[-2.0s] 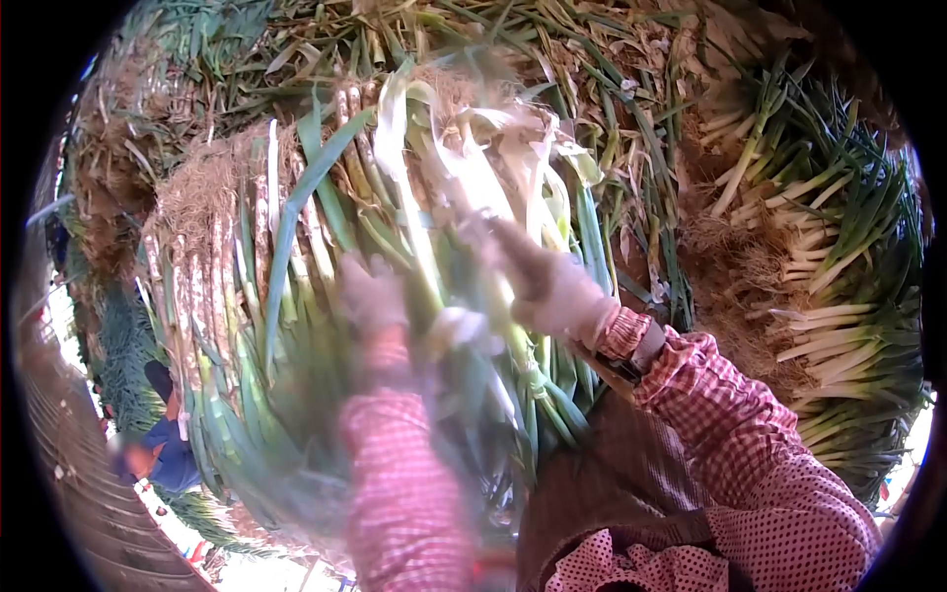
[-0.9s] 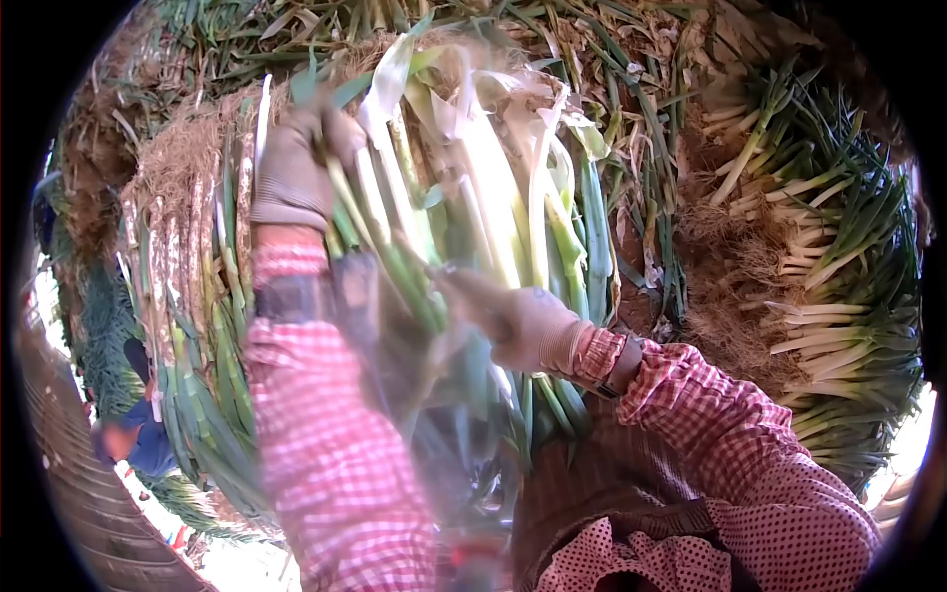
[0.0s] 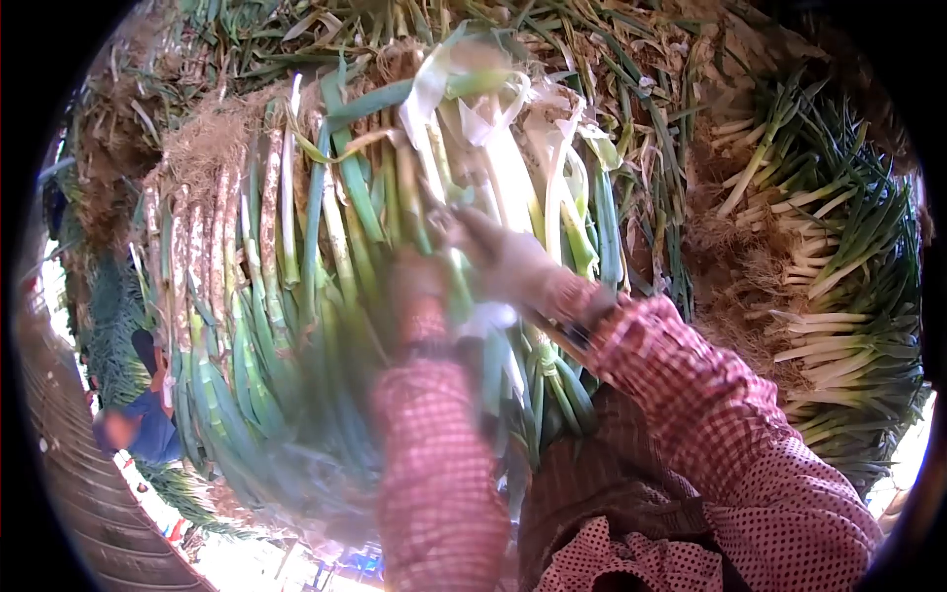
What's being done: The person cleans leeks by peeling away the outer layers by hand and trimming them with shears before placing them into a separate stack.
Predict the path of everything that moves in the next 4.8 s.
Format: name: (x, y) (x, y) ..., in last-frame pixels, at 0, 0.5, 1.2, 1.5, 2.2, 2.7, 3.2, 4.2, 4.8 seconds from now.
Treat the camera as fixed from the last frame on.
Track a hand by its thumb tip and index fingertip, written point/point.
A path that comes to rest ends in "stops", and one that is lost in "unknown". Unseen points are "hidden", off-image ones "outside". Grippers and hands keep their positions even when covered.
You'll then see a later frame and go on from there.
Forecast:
metal shears: (456, 222) (448, 199) (448, 211) (452, 221) (505, 291) (502, 257) (500, 277) (500, 297) (479, 224)
leek with long loose peel: (448, 255) (448, 255) (443, 272) (451, 269) (351, 287) (408, 234) stops
white and green leek: (417, 240) (409, 269) (417, 273) (424, 273) (337, 307) (390, 252) stops
white and green leek: hidden hidden hidden hidden (425, 210) (437, 204) (437, 220) (442, 246) (440, 232)
left hand: (433, 252)/(409, 253) (420, 300)/(408, 285) (432, 311)/(416, 292) (440, 307)/(418, 289) (385, 329)/(333, 322) (451, 228)/(433, 232) (440, 241)/(431, 233) (441, 273)/(439, 257) (456, 279)/(446, 261)
right hand: (474, 278)/(467, 213) (468, 258)/(460, 186) (465, 264)/(456, 188) (475, 271)/(463, 196) (541, 352)/(517, 278) (526, 312)/(507, 236) (540, 344)/(513, 266) (529, 364)/(511, 280) (501, 277)/(489, 204)

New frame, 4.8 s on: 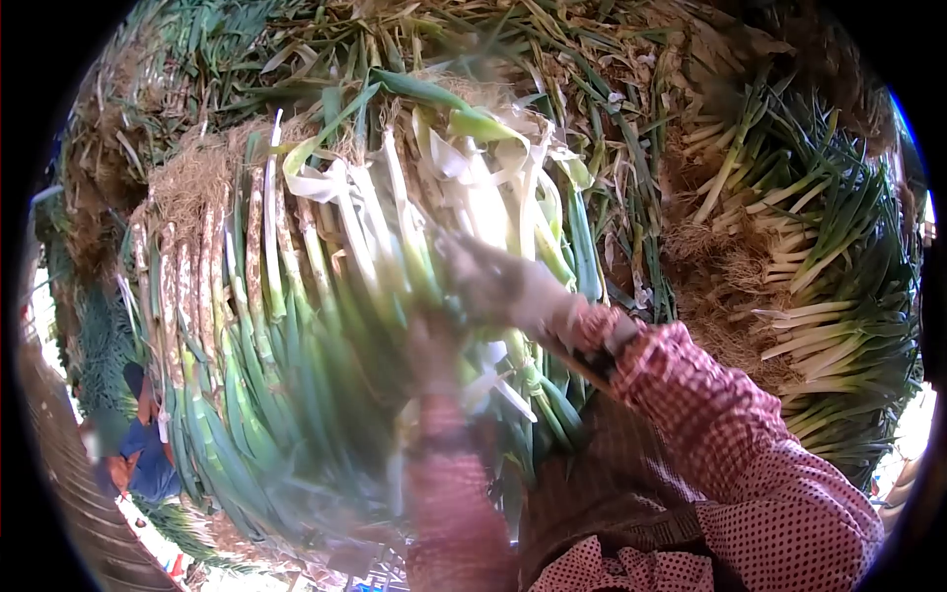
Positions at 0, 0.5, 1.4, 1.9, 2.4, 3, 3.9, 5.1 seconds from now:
metal shears: (456, 255) (409, 353) (423, 365) (466, 399) (429, 309) (391, 305) (416, 339) (352, 340)
leek with long loose peel: (389, 260) (417, 293) (420, 326) (420, 326) (420, 326) hidden hidden hidden
white and green leek: (368, 275) (401, 298) (398, 332) (398, 332) (398, 332) hidden hidden hidden
white and green leek: (417, 266) (446, 293) (445, 320) (445, 320) (445, 320) hidden hidden hidden
white and green leek: hidden hidden (362, 301) (387, 312) (380, 305) (420, 285) (427, 297) hidden
white and green leek: hidden hidden hidden hidden hidden (340, 309) (364, 321) (386, 309)
left hand: (437, 309)/(427, 291) (422, 335)/(407, 329) (395, 369)/(374, 370) (413, 353)/(399, 363) (400, 363)/(401, 367) (469, 372)/(448, 371) (400, 360)/(381, 361) (317, 321)/(304, 320)
right hand: (479, 305)/(464, 234) (455, 396)/(407, 330) (465, 421)/(426, 350) (506, 441)/(473, 364) (457, 359)/(433, 289) (442, 330)/(419, 263) (462, 398)/(428, 323) (396, 375)/(363, 331)

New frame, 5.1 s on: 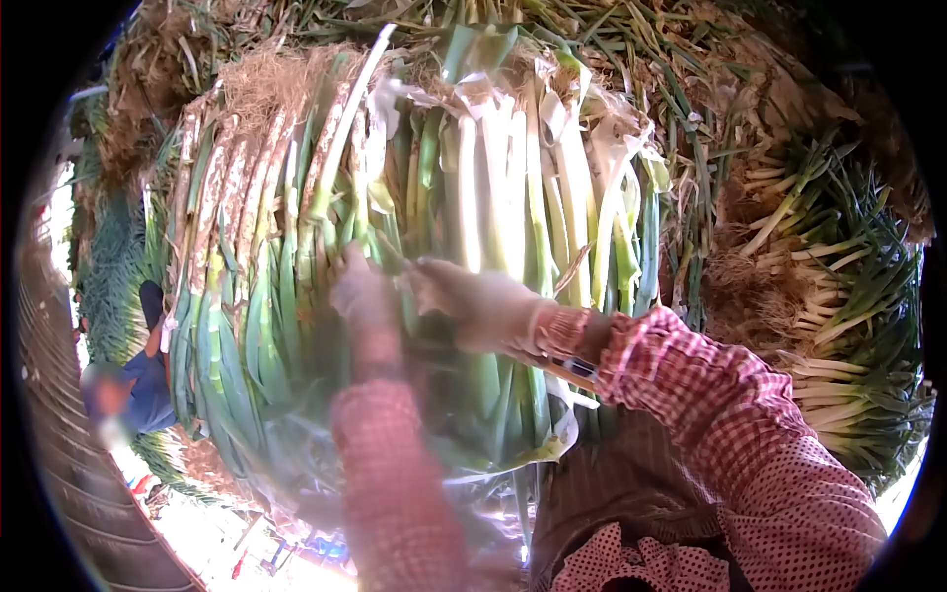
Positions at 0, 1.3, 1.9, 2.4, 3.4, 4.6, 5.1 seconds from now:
metal shears: (419, 277) (458, 275) (513, 224) (498, 266) (523, 295) (458, 259) (446, 219)
white and green leek: (360, 225) (425, 320) (436, 253) (496, 230) hidden hidden hidden
white and green leek: hidden hidden hidden hidden (429, 249) (410, 268) (411, 251)
left hand: (375, 252)/(360, 249) (444, 377)/(438, 341) (456, 312)/(440, 283) (534, 281)/(512, 258) (446, 279)/(414, 260) (324, 194)/(297, 174) (412, 272)/(405, 272)
right hand: (459, 323)/(431, 270) (490, 328)/(462, 259) (527, 280)/(527, 208) (552, 325)/(513, 247) (581, 368)/(540, 285) (503, 316)/(478, 250) (460, 265)/(449, 205)

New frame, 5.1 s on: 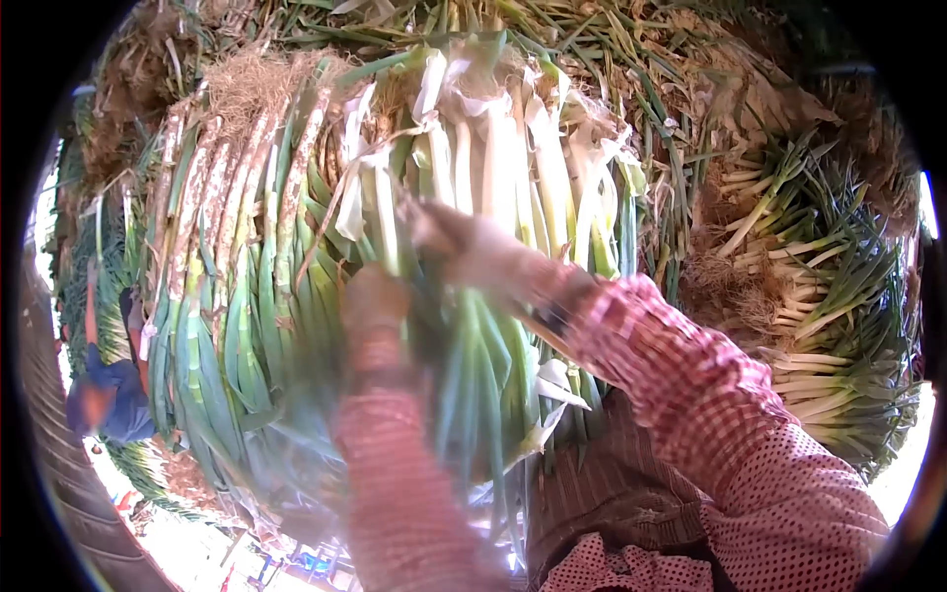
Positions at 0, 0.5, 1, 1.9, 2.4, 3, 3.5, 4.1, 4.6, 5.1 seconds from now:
metal shears: (426, 222) (454, 214) (514, 247) (498, 212) (466, 178) (472, 223) (479, 259) (469, 287) (460, 254) (472, 242)
white and green leek: (391, 255) (400, 222) (474, 230) hidden hidden hidden hidden hidden hidden hidden
white and green leek: hidden hidden hidden hidden (454, 159) (447, 198) (473, 216) (475, 224) (475, 224) hidden
left hand: (392, 277)/(384, 278) (402, 234)/(387, 244) (497, 254)/(486, 254) (278, 50)/(307, 55) (446, 210)/(433, 213) (442, 258)/(426, 259) (462, 298)/(450, 287) (424, 271)/(414, 266) (424, 283)/(409, 278) (436, 291)/(423, 286)
right hand: (440, 268)/(429, 208) (489, 272)/(466, 205) (557, 306)/(528, 232) (524, 271)/(507, 206) (488, 229)/(485, 171) (495, 274)/(485, 210) (509, 310)/(480, 241) (514, 337)/(484, 275) (480, 303)/(467, 244) (495, 299)/(485, 234)

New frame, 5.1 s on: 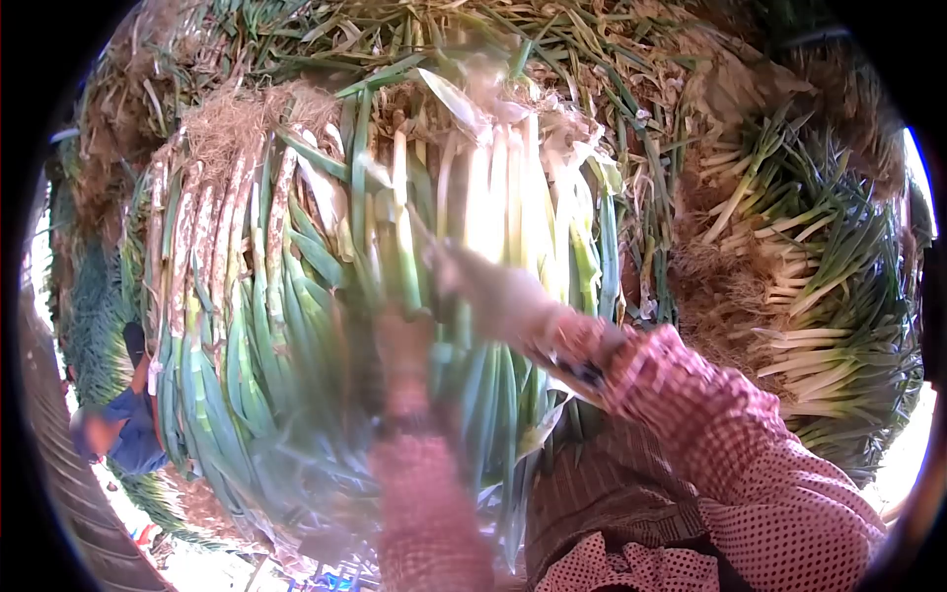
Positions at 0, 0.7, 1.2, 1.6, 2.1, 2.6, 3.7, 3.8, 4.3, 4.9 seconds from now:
metal shears: (444, 259) (535, 226) (533, 208) (493, 187) (469, 230) (489, 303) (472, 308) (469, 292) (459, 205) (501, 360)
slender leek: (407, 263) (443, 263) (444, 258) (513, 286) hidden hidden hidden hidden hidden hidden
slender leek: hidden hidden hidden hidden (422, 242) (398, 262) (419, 258) (417, 257) (420, 275) (430, 286)
left hand: (420, 308)/(407, 304) (471, 313)/(440, 314) (489, 291)/(452, 285) (536, 304)/(511, 294) (427, 271)/(417, 272) (400, 311)/(394, 311) (426, 310)/(415, 313) (425, 311)/(413, 314) (423, 352)/(414, 356) (447, 354)/(430, 342)
right hand: (471, 311)/(457, 250) (547, 284)/(543, 216) (531, 253)/(529, 188) (491, 252)/(491, 188) (493, 289)/(477, 233) (521, 357)/(500, 280) (499, 343)/(475, 291) (498, 325)/(474, 273) (473, 249)/(461, 202) (549, 410)/(512, 342)

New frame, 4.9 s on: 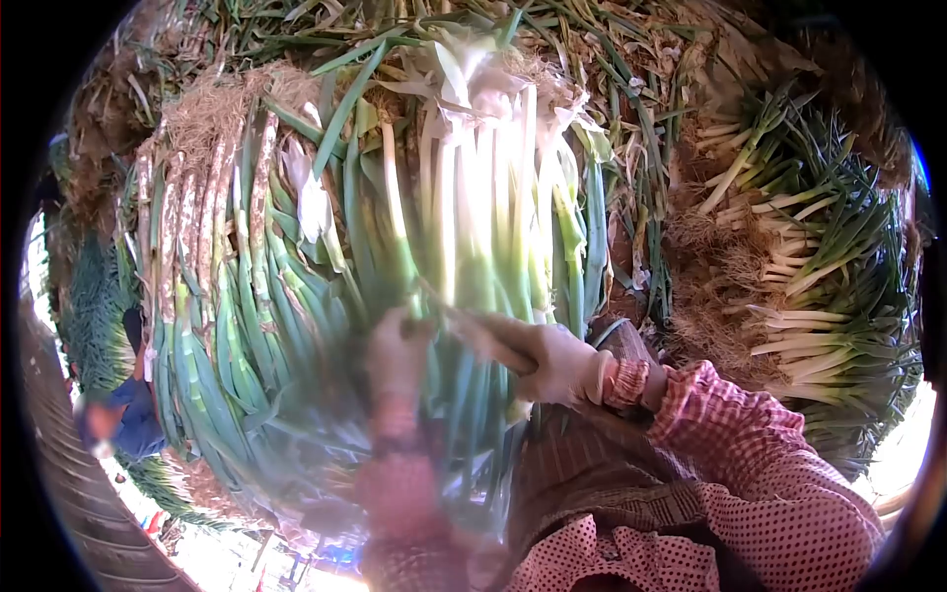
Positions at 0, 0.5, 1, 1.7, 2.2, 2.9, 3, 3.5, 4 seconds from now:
metal shears: (473, 333) (469, 336) (436, 250) (442, 219) (463, 263) (470, 267) (458, 260) (410, 270) (392, 290)
slender leek: (404, 259) (400, 254) (392, 258) (416, 272) (443, 244) hidden hidden hidden hidden
white and green leek: hidden hidden hidden hidden (347, 211) (362, 208) (364, 208) (364, 251) (364, 287)
left hand: (425, 326)/(409, 314) (412, 298)/(400, 299) (405, 311)/(393, 299) (438, 329)/(424, 308) (391, 236)/(351, 223) (238, 81)/(252, 81) (289, 153)/(283, 158) (395, 277)/(379, 285) (405, 333)/(396, 334)
right hand: (521, 384)/(486, 315) (512, 387)/(473, 313) (472, 308)/(453, 236) (470, 268)/(455, 201) (509, 300)/(477, 237) (515, 305)/(480, 240) (512, 311)/(477, 246) (439, 307)/(413, 247) (429, 321)/(407, 271)

